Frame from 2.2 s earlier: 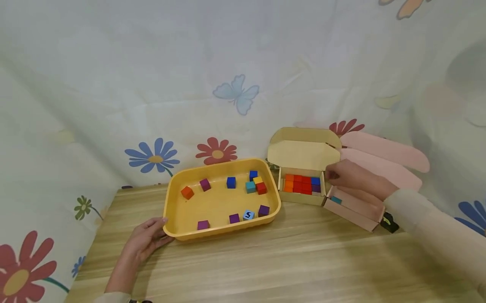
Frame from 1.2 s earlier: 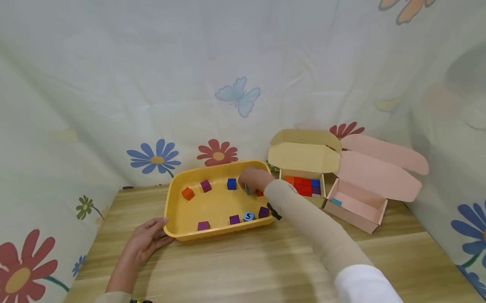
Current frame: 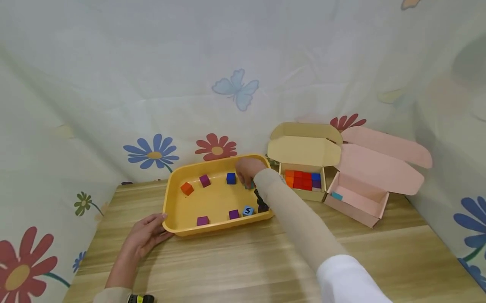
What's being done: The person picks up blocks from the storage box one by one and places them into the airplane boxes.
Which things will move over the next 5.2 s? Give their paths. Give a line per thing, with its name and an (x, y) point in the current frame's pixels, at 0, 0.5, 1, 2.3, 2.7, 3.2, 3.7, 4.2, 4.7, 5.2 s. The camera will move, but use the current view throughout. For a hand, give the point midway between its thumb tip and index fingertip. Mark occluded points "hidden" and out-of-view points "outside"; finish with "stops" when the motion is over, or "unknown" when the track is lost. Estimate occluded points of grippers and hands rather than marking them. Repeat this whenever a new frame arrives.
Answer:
teal cube block: (248, 184) (269, 165) (352, 189) (340, 192) stops
dark purple cube block: (263, 207) (263, 207) (263, 207) (263, 207) (263, 207) (263, 207) (261, 208) (261, 205) (255, 185) (279, 169)
right hand: (243, 184) (262, 171) (339, 192) (332, 193) (312, 180) (258, 196) (255, 207) (254, 204) (251, 186) (275, 171)

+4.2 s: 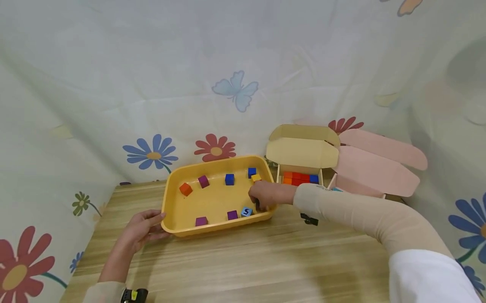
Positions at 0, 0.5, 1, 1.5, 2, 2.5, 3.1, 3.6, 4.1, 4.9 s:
dark purple cube block: (259, 205) (254, 186) (278, 170) (336, 167) (349, 192) (343, 198) (342, 199) stops
right hand: (253, 204) (249, 187) (273, 173) (326, 169) (338, 191) (333, 198) (334, 200) (295, 180) (213, 180) (198, 185)

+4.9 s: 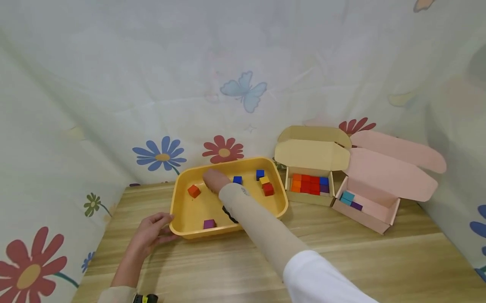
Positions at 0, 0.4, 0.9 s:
purple cube block: (212, 183) (212, 183) (227, 172)
right hand: (205, 187) (209, 189) (221, 178)

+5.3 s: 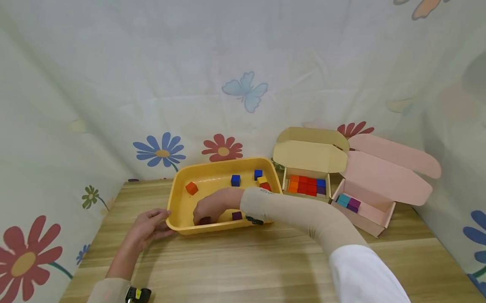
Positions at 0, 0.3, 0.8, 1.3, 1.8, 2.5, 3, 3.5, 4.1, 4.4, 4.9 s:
purple cube block: (204, 221) (204, 220) (215, 203) (254, 185) (320, 178) (348, 194) (349, 193) (347, 193) hidden hidden hidden
right hand: (201, 226) (200, 227) (211, 208) (249, 190) (312, 183) (337, 190) (336, 195) (329, 192) (271, 187) (245, 201) (230, 219)

